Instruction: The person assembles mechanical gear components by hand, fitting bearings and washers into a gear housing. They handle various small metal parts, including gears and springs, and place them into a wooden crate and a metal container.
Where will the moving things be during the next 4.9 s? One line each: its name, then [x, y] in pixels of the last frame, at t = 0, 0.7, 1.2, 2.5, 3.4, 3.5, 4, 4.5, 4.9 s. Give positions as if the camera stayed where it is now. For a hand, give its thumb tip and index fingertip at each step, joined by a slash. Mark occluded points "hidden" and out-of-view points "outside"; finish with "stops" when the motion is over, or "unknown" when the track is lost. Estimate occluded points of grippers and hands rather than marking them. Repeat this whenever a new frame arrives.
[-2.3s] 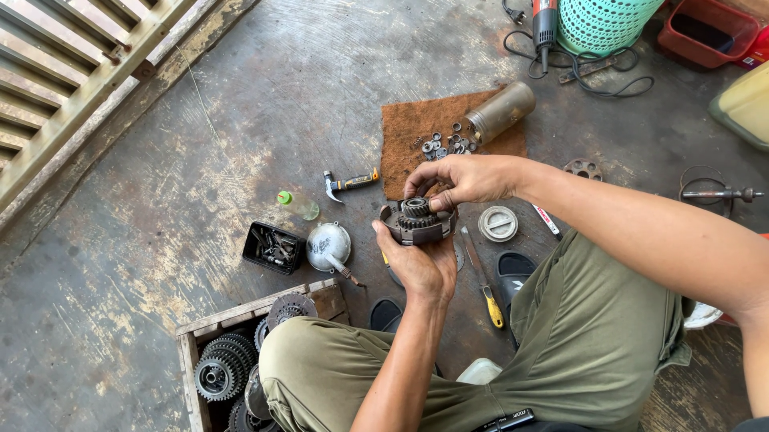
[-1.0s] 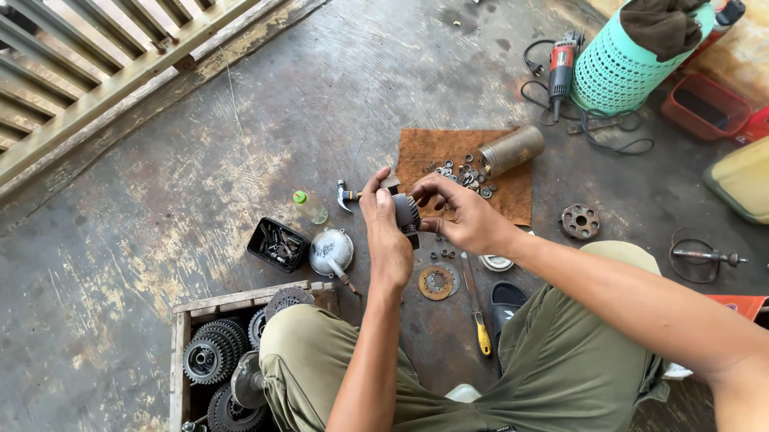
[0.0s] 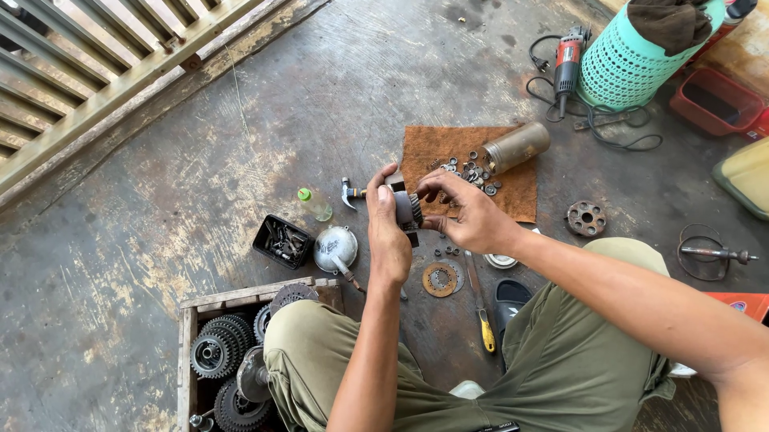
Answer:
dark clutch drum with central gear: [404, 210] [410, 204] [410, 203] [419, 195] [423, 204] [424, 204] [427, 205] stops
left hand: [386, 191]/[396, 165] [384, 203]/[384, 188] [385, 199]/[384, 184] [390, 192]/[394, 185] [390, 198]/[400, 185] stops
right hand: [420, 220]/[417, 197] [429, 201]/[426, 170] [431, 203]/[425, 169] [440, 194]/[436, 161] [429, 225]/[416, 190] [430, 225]/[415, 190] [432, 226]/[417, 192] [432, 226]/[419, 192] [436, 226]/[426, 192]

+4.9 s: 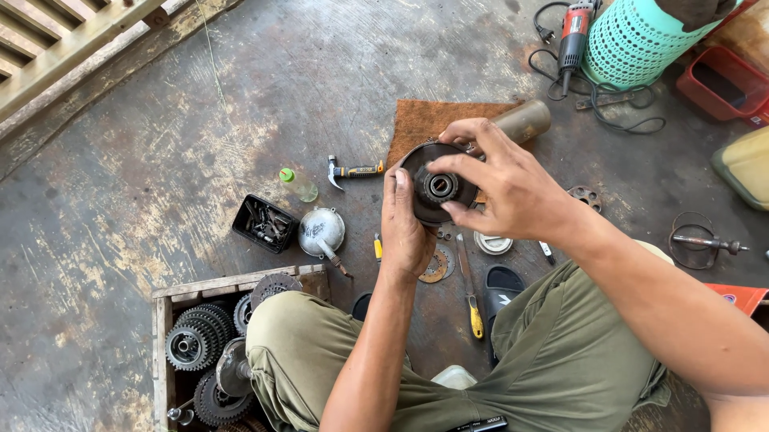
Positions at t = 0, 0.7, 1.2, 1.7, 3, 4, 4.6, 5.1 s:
dark clutch drum with central gear: [439, 182] [431, 185] [426, 188] [289, 246] [94, 308] [345, 145] [421, 124] [431, 117]
flat metal disc with stepped gear: [276, 290] [276, 290] [276, 290] [276, 290] [257, 295] [354, 198] [384, 191] [384, 189]
left hand: [395, 175]/[411, 162] [391, 174]/[409, 163] [395, 173]/[413, 163] [317, 189]/[347, 163] [268, 301]/[218, 294] [353, 211]/[354, 182] [386, 203]/[386, 173] [388, 201]/[387, 163]
right hand: [445, 205]/[437, 168] [444, 204]/[436, 165] [439, 205]/[438, 153] [393, 231]/[332, 169] [251, 261]/[194, 232] [379, 176]/[389, 106] [419, 169]/[437, 98] [422, 169]/[443, 97]

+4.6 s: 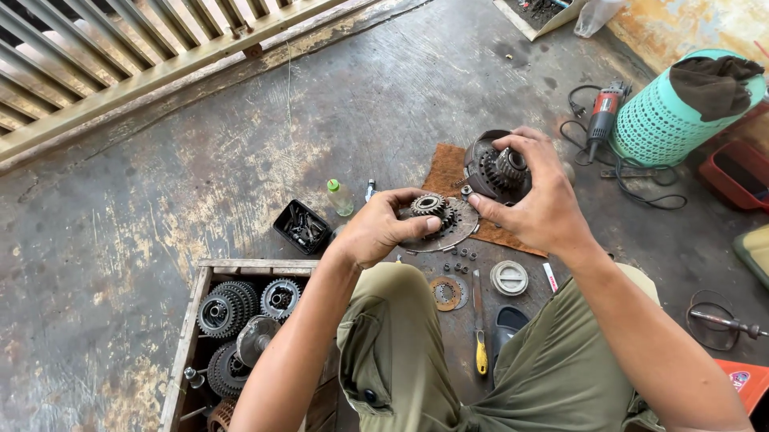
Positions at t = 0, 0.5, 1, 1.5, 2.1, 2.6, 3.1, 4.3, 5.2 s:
dark clutch drum with central gear: [499, 166] [507, 161] [577, 159] [539, 205] [554, 192] stops
flat metal disc with stepped gear: [434, 218] [434, 217] [461, 184] [455, 194] [442, 193] [443, 195] [451, 202] [460, 202] [477, 213]
left hand: [438, 228]/[438, 203] [440, 227]/[441, 195] [471, 189]/[468, 166] [472, 192]/[458, 176] [456, 189]/[441, 174] [457, 191]/[443, 177] [466, 198]/[452, 183] [475, 200]/[462, 184] [494, 209]/[480, 195]
right hand: [471, 203]/[496, 147] [473, 204]/[501, 147] [546, 202]/[561, 158] [511, 239]/[532, 219] [500, 216]/[499, 213] [520, 207]/[516, 207] [505, 216]/[505, 216] [535, 199]/[531, 195] [527, 199]/[530, 202]

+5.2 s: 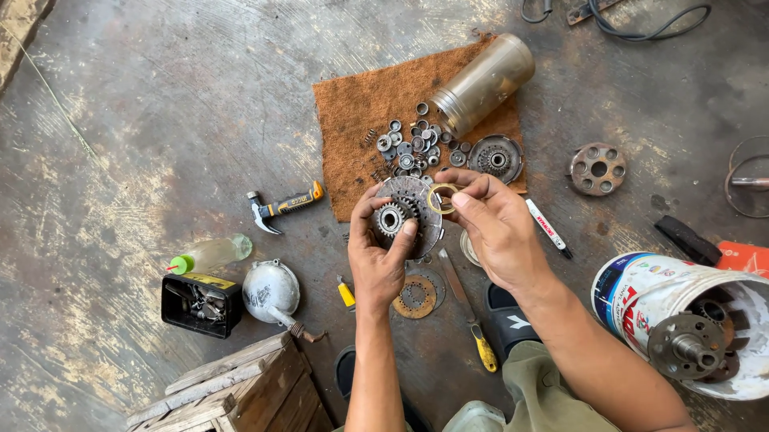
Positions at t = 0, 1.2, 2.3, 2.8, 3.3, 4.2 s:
flat metal disc with stepped gear: [401, 217] [421, 216] [413, 216] [384, 253] [390, 248] [393, 242]
perforated steel plate with central hub: hidden hidden [451, 225] [448, 202] [445, 193] [442, 200]
thin brass washer: [445, 198] [460, 189] [457, 180] [483, 160] [452, 198] [442, 202]
left hand: [417, 223]/[392, 202] [453, 225]/[407, 206] [431, 213]/[384, 211] [373, 245]/[400, 211] [375, 240]/[408, 195] [381, 237]/[405, 195]
right hand: [459, 197]/[464, 198] [453, 192]/[449, 193] [464, 178]/[463, 180] [485, 159]/[488, 160] [457, 206]/[464, 207] [452, 197]/[458, 175]

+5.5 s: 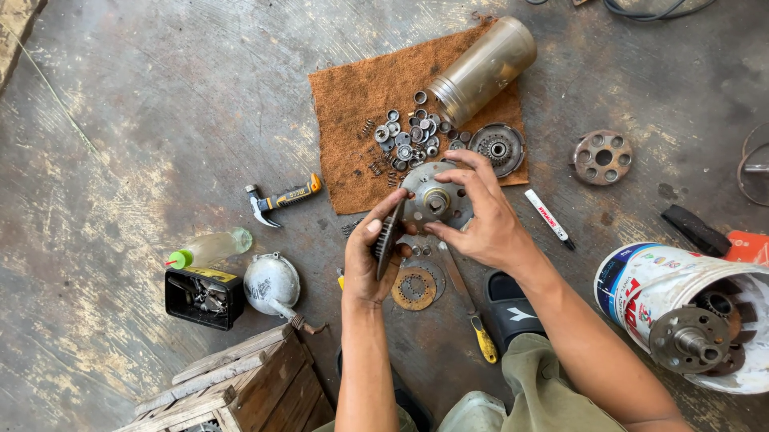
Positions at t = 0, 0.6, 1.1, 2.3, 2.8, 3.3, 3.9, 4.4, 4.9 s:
flat metal disc with stepped gear: [388, 238] [378, 227] [407, 215] [420, 218] [426, 220] [430, 221] [430, 225] [428, 208] [430, 209]
left hand: [376, 227]/[398, 192] [371, 217]/[370, 207] [413, 209]/[396, 200] [417, 251]/[402, 178] [404, 251]/[408, 183] [399, 252]/[412, 186] [394, 255]/[417, 190] [390, 245]/[372, 175] [407, 221]/[409, 203]
right hand: [426, 227]/[435, 180] [463, 200]/[446, 179] [446, 210]/[423, 191] [464, 207]/[447, 187] [465, 205]/[448, 192] [460, 214]/[450, 198] [456, 218]/[445, 193] [457, 208]/[455, 157] [457, 195]/[451, 161]

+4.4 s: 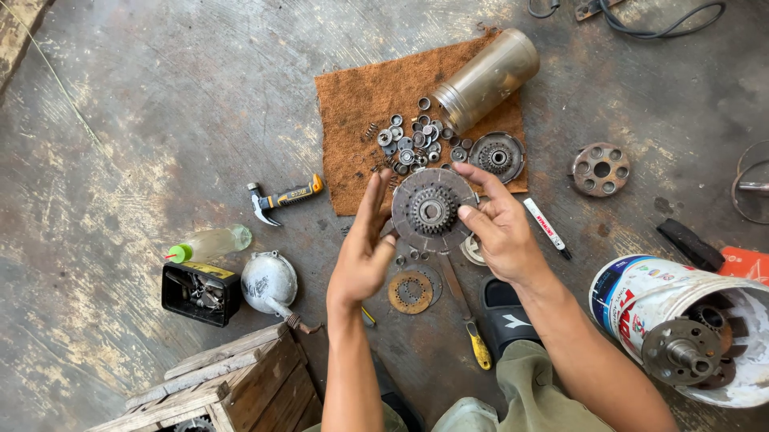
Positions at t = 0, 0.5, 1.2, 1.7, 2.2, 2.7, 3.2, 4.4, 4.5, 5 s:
flat metal disc with stepped gear: [433, 210] [434, 211] [434, 212] [432, 213] [422, 217] [420, 223] [420, 222] [168, 380] [188, 377] [207, 379]
left hand: [393, 245]/[379, 175] [411, 222]/[413, 204] [419, 232]/[412, 207] [404, 215]/[410, 206] [394, 198]/[408, 204] [397, 204]/[411, 215] [395, 213]/[399, 200] [185, 395]/[145, 375] [199, 397]/[166, 376] [213, 399]/[189, 375]
right hand: [461, 211]/[461, 161] [461, 198]/[457, 164] [466, 195]/[460, 164] [468, 201]/[459, 164] [457, 210]/[454, 190] [448, 214]/[459, 197] [452, 220]/[447, 190] [190, 361]/[192, 335] [210, 351]/[216, 335] [228, 370]/[220, 339]

